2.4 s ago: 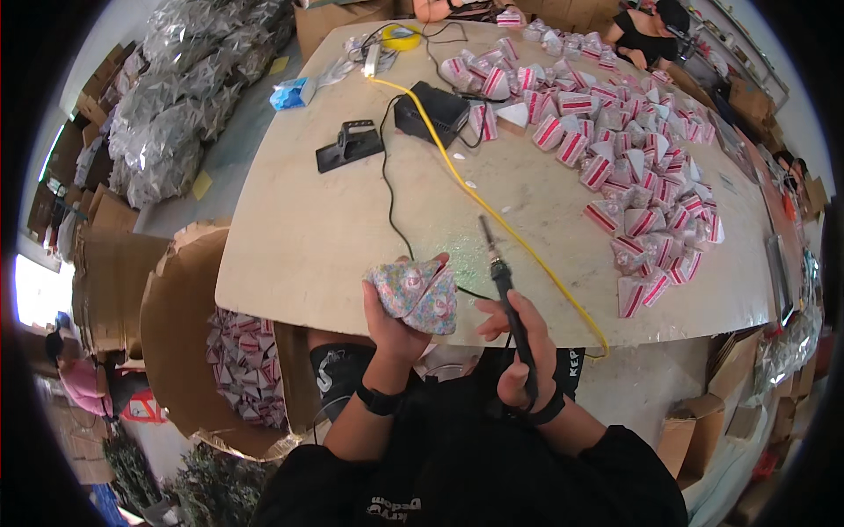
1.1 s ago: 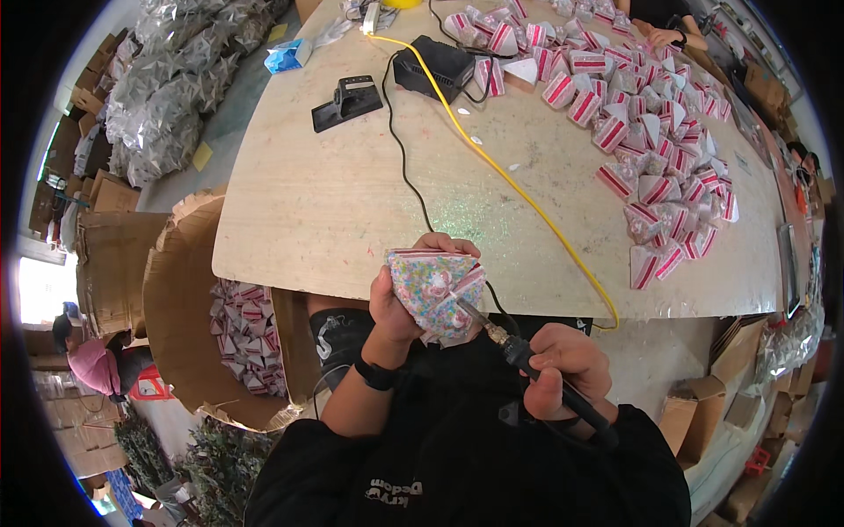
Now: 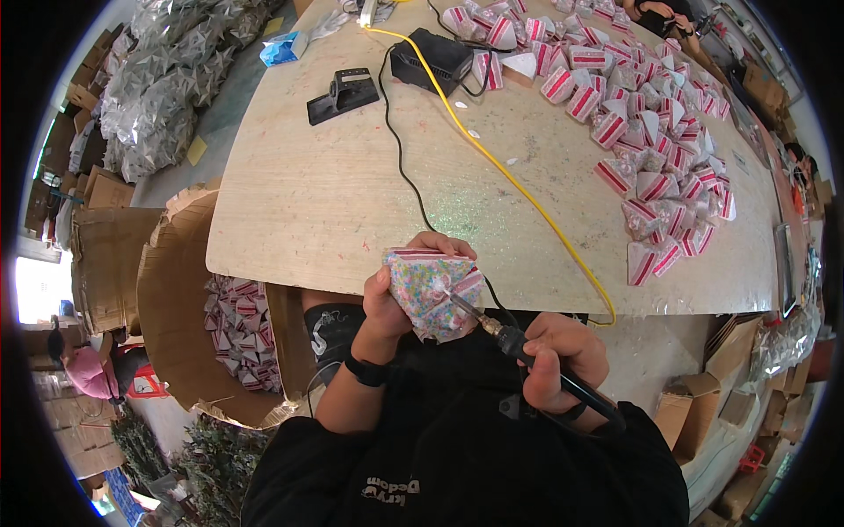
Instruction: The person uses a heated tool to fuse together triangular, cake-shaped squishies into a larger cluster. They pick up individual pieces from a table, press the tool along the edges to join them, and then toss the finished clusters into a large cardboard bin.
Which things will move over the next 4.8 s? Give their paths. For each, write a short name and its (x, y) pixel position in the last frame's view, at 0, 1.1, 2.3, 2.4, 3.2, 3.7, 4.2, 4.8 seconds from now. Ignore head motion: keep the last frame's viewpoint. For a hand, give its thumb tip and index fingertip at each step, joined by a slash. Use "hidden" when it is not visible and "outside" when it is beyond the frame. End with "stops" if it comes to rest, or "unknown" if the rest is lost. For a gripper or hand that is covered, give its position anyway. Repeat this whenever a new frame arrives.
black soldering iron: (525, 352) (526, 373) (519, 355) (519, 355) (535, 342) (521, 337) (519, 339) (526, 345)
pair of cake-slice squishies: (434, 291) (429, 273) (419, 270) (420, 270) (425, 277) (431, 284) (432, 290) (413, 284)
left hand: (381, 268)/(455, 252) (376, 230)/(442, 231) (361, 233)/(440, 228) (362, 232)/(440, 228) (381, 227)/(449, 239) (387, 230)/(453, 242) (389, 233)/(451, 254) (386, 235)/(446, 253)
right hand: (530, 351)/(536, 349) (527, 374)/(523, 352) (520, 347)/(527, 350) (520, 347)/(527, 350) (537, 353)/(541, 331) (515, 342)/(525, 327) (512, 336)/(521, 324) (521, 360)/(528, 335)

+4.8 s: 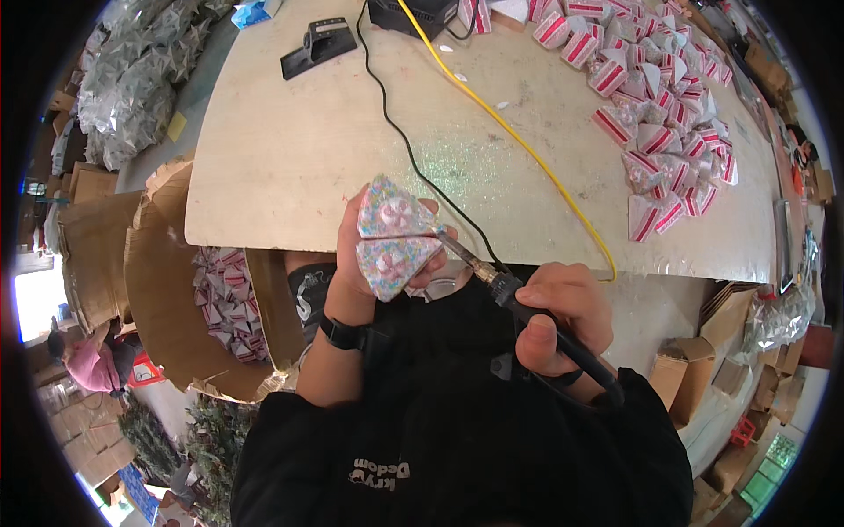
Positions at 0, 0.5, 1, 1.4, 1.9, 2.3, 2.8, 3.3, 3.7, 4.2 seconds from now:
black soldering iron: (524, 304) (483, 342) (484, 337) (483, 335) (481, 334) (512, 314) (487, 327) (635, 189) (624, 163) (602, 229)
pair of cake-slice squishies: (397, 237) (411, 249) (416, 251) (419, 250) (412, 247) (398, 234) (407, 237) (235, 279) hidden hidden
left hand: (366, 186)/(432, 202) (394, 191)/(459, 228) (398, 192)/(465, 228) (399, 190)/(458, 223) (394, 193)/(430, 208) (365, 186)/(425, 201) (376, 188)/(435, 205) (251, 273)/(218, 266) (320, 245)/(260, 220) (511, 127)/(510, 57)
right hand: (518, 321)/(526, 292) (468, 360)/(480, 340) (468, 351)/(480, 333) (465, 349)/(477, 331) (454, 341)/(468, 323) (516, 360)/(528, 305) (480, 350)/(490, 321) (648, 221)/(646, 184) (609, 175)/(611, 158) (540, 259)/(586, 235)

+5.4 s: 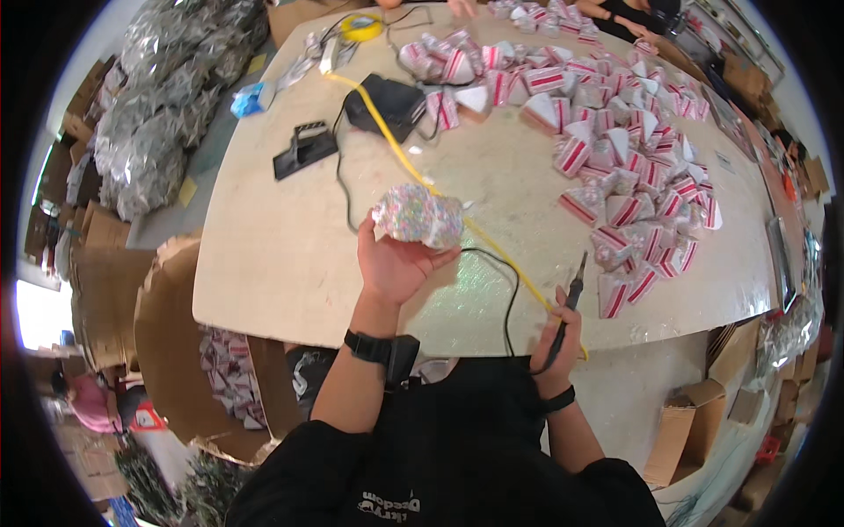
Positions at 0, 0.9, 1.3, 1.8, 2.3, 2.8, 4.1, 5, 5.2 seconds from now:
black soldering iron: (570, 306) (472, 296) (440, 330) (481, 330) (472, 323) (477, 324) (559, 307) (459, 415) (459, 411)
pair of cake-slice squishies: (419, 216) (380, 331) (392, 373) (404, 364) (378, 321) (391, 338) (350, 266) (352, 307) (351, 311)
left hand: (371, 207)/(421, 193) (348, 296)/(405, 274) (400, 326)/(422, 317) (416, 326)/(443, 317) (367, 305)/(379, 278) (361, 332)/(376, 294) (298, 255)/(391, 197) (295, 315)/(383, 230) (295, 319)/(385, 233)
right hand: (531, 322)/(550, 308) (421, 343)/(435, 321) (435, 380)/(419, 367) (419, 389)/(442, 366) (396, 359)/(443, 325) (446, 338)/(457, 319) (557, 425)/(571, 302) (449, 420)/(468, 407) (452, 415)/(462, 407)

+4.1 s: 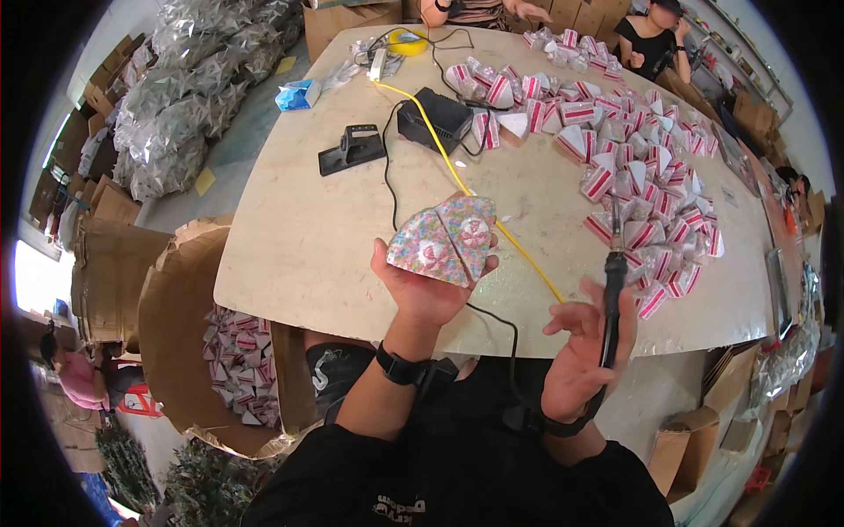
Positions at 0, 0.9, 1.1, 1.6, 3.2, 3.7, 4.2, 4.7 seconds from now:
black soldering iron: (613, 287) (523, 387) (522, 385) (530, 391) (557, 364) (556, 363) (563, 363) (534, 371)
pair of cake-slice squishies: (444, 241) (440, 274) (441, 276) (432, 281) (443, 294) (443, 297) (437, 294) (428, 282)
left hand: (365, 236)/(460, 195) (365, 290)/(448, 223) (365, 293)/(451, 226) (384, 321)/(431, 219) (367, 287)/(455, 248) (372, 307)/(453, 245) (365, 305)/(447, 245) (360, 271)/(449, 245)
right hand: (617, 381)/(618, 288) (512, 394)/(533, 379) (513, 390)/(527, 380) (532, 385)/(539, 384) (569, 362)/(569, 358) (569, 359)/(569, 355) (571, 368)/(573, 357) (526, 387)/(540, 363)

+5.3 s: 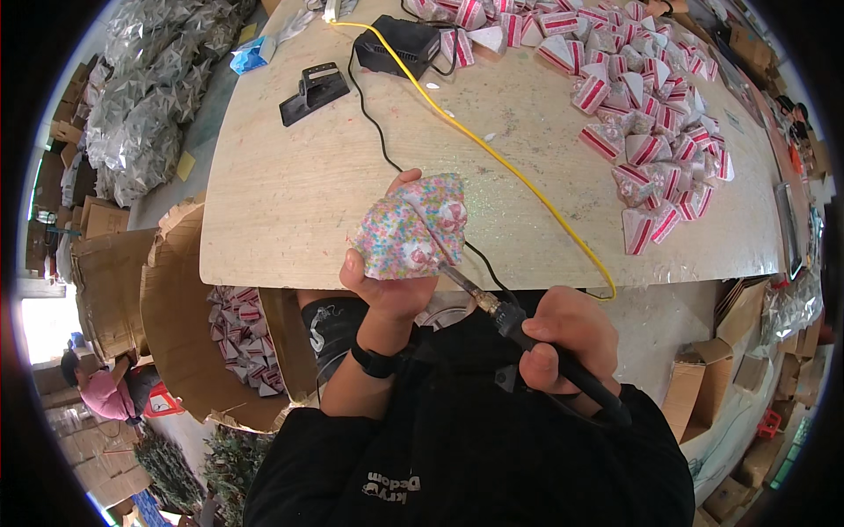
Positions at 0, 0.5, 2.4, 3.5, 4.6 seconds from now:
black soldering iron: (525, 333) (523, 329) (583, 218) (570, 242) (575, 236)
sprinkled cake-slice squishy: hidden hidden hidden (531, 68) (589, 74)
left hand: (336, 250)/(414, 174) (341, 254)/(414, 173) (277, 342)/(258, 341) (545, 71)/(503, 42) (593, 76)/(563, 61)
right hand: (520, 345)/(531, 328) (521, 333)/(531, 319) (587, 233)/(581, 202) (549, 259)/(554, 250) (552, 252)/(558, 244)

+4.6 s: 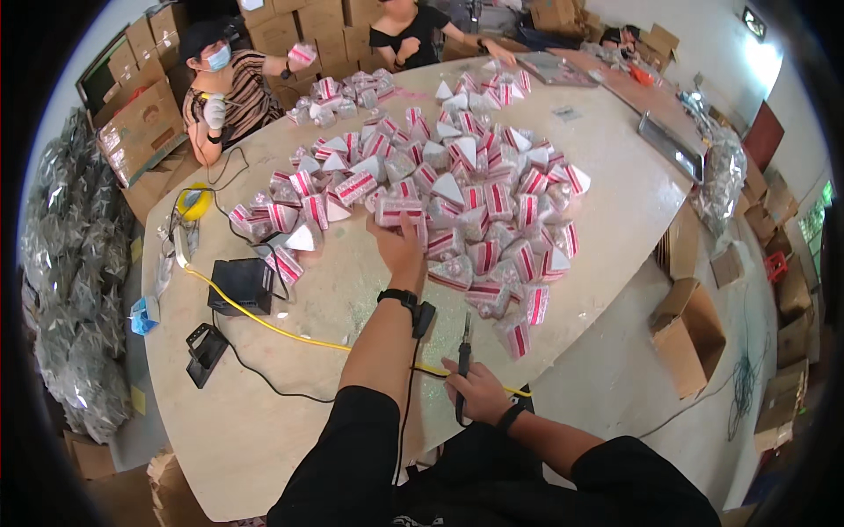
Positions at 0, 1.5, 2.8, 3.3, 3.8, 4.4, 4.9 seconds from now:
black soldering iron: (463, 366) (457, 353) (385, 428) (410, 444) (425, 433) (424, 426) (406, 422)
sprinkled cake-slice squishy: (398, 211) (399, 225) (303, 417) (295, 433) (339, 451) (345, 450) (361, 451)
sprinkled cake-slice squishy: hidden hidden (348, 459) (372, 436) (376, 442) (374, 449) (386, 455)
left hand: (400, 213)/(371, 212) (413, 236)/(378, 229) (293, 436)/(324, 411) (280, 447)/(306, 415) (305, 462)/(328, 423) (309, 451)/(339, 419) (323, 442)/(368, 422)
right hand: (451, 390)/(451, 383) (443, 374)/(447, 368) (378, 495)/(368, 467) (373, 478)/(397, 425) (377, 493)/(404, 433) (374, 492)/(400, 442) (379, 497)/(389, 451)

